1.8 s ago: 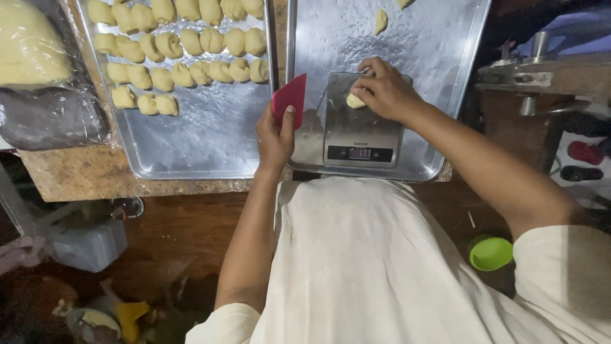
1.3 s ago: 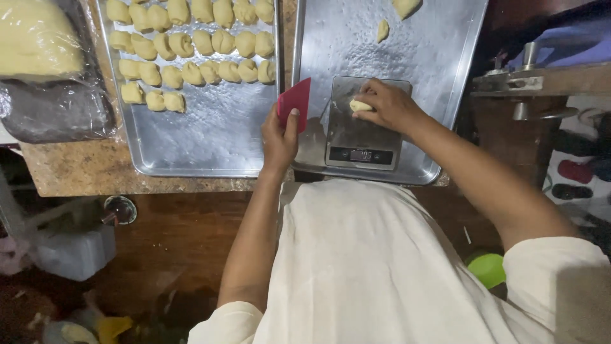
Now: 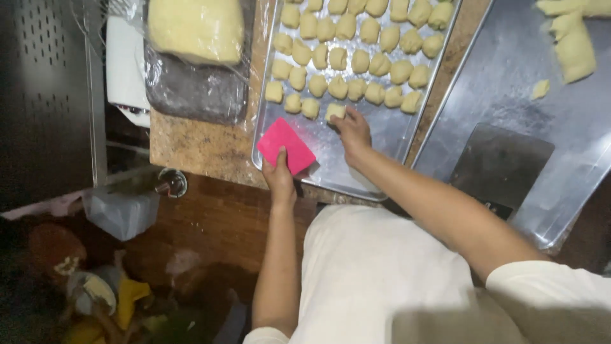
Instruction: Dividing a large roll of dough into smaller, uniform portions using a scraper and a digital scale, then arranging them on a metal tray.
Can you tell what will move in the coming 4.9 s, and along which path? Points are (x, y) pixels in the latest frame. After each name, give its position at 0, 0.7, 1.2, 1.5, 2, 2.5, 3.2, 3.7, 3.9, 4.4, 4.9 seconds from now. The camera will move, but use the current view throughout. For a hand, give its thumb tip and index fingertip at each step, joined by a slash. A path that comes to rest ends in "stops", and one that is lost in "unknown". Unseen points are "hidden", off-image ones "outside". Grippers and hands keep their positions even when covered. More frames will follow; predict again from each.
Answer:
pink plastic dough scraper: (286, 147) (312, 107) outside outside outside (476, 157) (572, 159) (572, 86) (562, 86) (572, 81) (471, 159)
small yellow dough portion: hidden hidden hidden hidden (545, 120) (496, 155) (496, 155) (496, 155) (496, 155) (512, 153) (533, 163)
left hand: (287, 144)/(278, 139) (315, 108)/(305, 100) outside outside outside (482, 161)/(467, 145) (572, 166)/(569, 162) (546, 93)/(553, 89) (540, 90)/(548, 83) (574, 86)/(561, 84) (477, 162)/(468, 155)
right hand: (331, 117)/(347, 109) (359, 122)/(369, 101) (591, 65)/(606, 64) outside (575, 127)/(609, 99) (576, 168)/(598, 136) (568, 178)/(568, 162) (575, 103)/(575, 101) (561, 109)/(561, 107) (531, 158)/(526, 149) (569, 152)/(563, 166)

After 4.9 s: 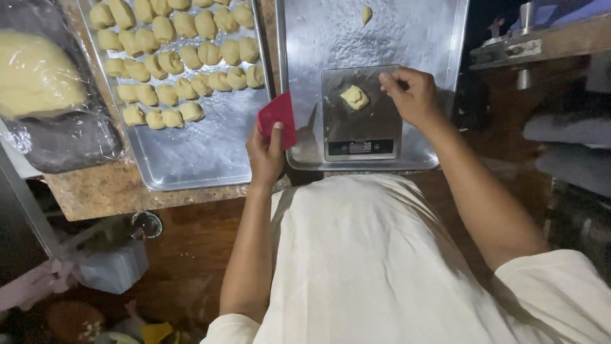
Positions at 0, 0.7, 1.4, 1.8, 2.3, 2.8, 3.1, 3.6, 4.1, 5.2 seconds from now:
pink plastic dough scraper: (278, 120) (299, 98) (297, 106) (283, 115) (262, 128) (182, 171) (161, 174) (148, 135) outside (288, 101)
small yellow dough portion: (354, 97) (354, 97) (346, 92) (344, 89) (342, 99) (232, 119) (209, 110) (215, 112) stops
small yellow dough portion: hidden hidden hidden hidden hidden hidden hidden hidden outside (352, 105)
left hand: (280, 122)/(279, 116) (303, 101)/(302, 93) (300, 107)/(301, 103) (283, 119)/(283, 107) (264, 130)/(264, 124) (180, 172)/(180, 167) (159, 173)/(157, 170) (148, 137)/(145, 134) outside (290, 99)/(289, 96)
right hand: (379, 76)/(383, 90) (377, 111)/(375, 109) (350, 98)/(353, 93) (340, 79)/(334, 73) (340, 111)/(332, 93) (219, 129)/(227, 113) (190, 118)/(214, 103) (192, 110)/(217, 83) outside (359, 119)/(345, 100)

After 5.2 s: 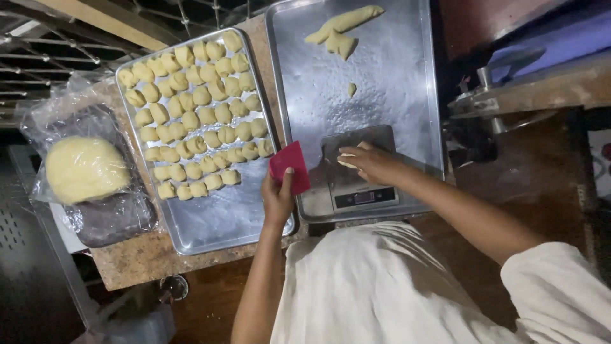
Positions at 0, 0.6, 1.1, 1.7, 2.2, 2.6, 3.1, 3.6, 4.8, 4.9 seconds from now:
pink plastic dough scraper: (289, 167) (335, 189) (365, 163) (371, 151) (320, 173) (342, 166) (356, 154) (300, 186) (194, 234) (191, 234)
small yellow dough portion: (347, 160) (353, 158) (353, 158) (353, 158) (353, 158) (353, 158) (365, 163) (361, 170) (236, 175) (237, 177)
left hand: (291, 166)/(290, 163) (339, 192)/(336, 187) (357, 184)/(359, 168) (359, 166)/(362, 157) (321, 178)/(318, 167) (347, 169)/(344, 170) (356, 174)/(351, 156) (302, 185)/(301, 181) (192, 235)/(190, 230) (191, 235)/(188, 231)
right hand: (354, 172)/(340, 158) (382, 180)/(377, 163) (375, 173)/(377, 163) (371, 175)/(376, 167) (350, 89)/(356, 89) (370, 138)/(369, 131) (367, 157)/(371, 152) (361, 178)/(361, 170) (237, 185)/(218, 172) (236, 186)/(222, 177)

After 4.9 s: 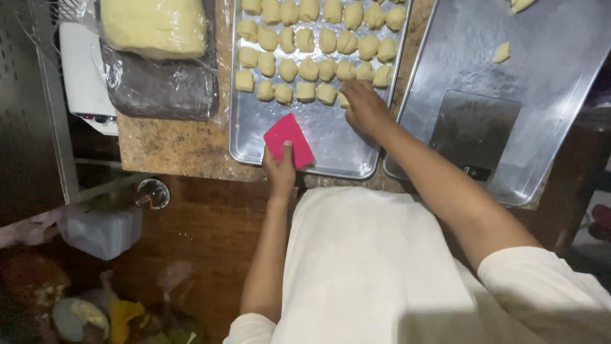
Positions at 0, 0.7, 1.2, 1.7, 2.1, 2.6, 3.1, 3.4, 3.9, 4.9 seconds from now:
pink plastic dough scraper: (288, 140) (366, 23) (386, 67) (478, 34) (502, 16) (472, 107) (523, 124) (529, 129) (544, 115) (500, 113)
small yellow dough portion: hidden outside (496, 4) (468, 54) (467, 88) (474, 117) (474, 117) (474, 117) (474, 117) (485, 117)
left hand: (290, 142)/(283, 137) (367, 24)/(362, 23) (391, 69)/(385, 69) (465, 49)/(467, 37) (493, 31)/(495, 11) (479, 106)/(468, 95) (522, 133)/(519, 127) (509, 137)/(520, 126) (535, 132)/(540, 110) (510, 111)/(496, 105)
right hand: (351, 107)/(341, 91) outside (500, 14)/outside (472, 47)/(473, 46) (493, 81)/(487, 67) (548, 107)/(581, 82) (534, 140)/(538, 127) (519, 141)/(520, 133) (503, 144)/(504, 143) (507, 111)/(505, 100)

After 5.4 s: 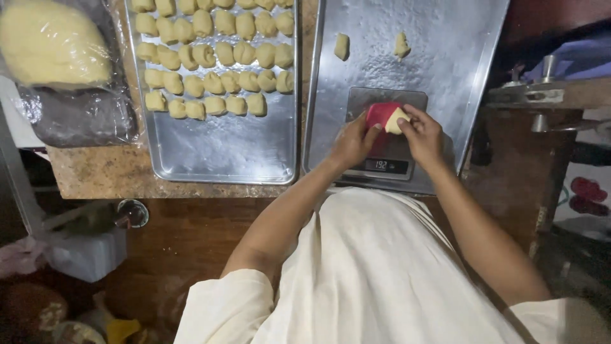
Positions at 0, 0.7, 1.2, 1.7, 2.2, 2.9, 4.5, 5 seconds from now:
pink plastic dough scraper: (382, 118) (317, 129) (285, 136) (233, 139) (219, 128) (223, 114) hidden hidden
small yellow dough portion: (396, 120) (386, 132) (378, 143) (276, 116) (273, 103) stops
yellow dough scrap: (402, 45) (402, 45) (402, 45) (402, 45) (402, 45) (382, 45) (362, 135) (362, 135)
left hand: (381, 123)/(379, 113) (318, 131)/(317, 125) (285, 136)/(285, 132) (230, 138)/(232, 131) (216, 128)/(218, 122) (219, 115)/(220, 108) unknown
right hand: (398, 120)/(405, 108) (376, 139)/(401, 106) (372, 148)/(374, 131) (267, 130)/(271, 108) (258, 129)/(258, 98) (370, 46)/(385, 12) unknown

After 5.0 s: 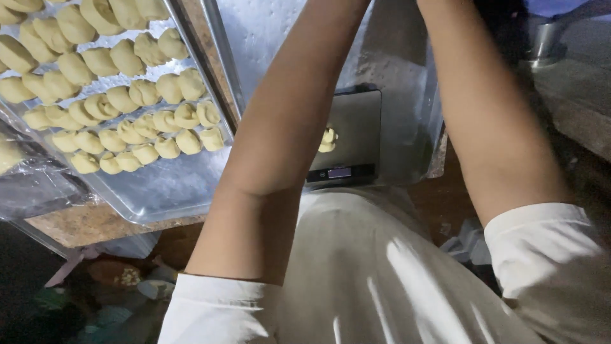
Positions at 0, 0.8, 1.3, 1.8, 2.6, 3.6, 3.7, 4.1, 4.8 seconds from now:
pink plastic dough scraper: hidden (223, 175) (230, 237) (257, 250) (237, 18) (216, 146) (213, 167) (227, 200) (238, 250)

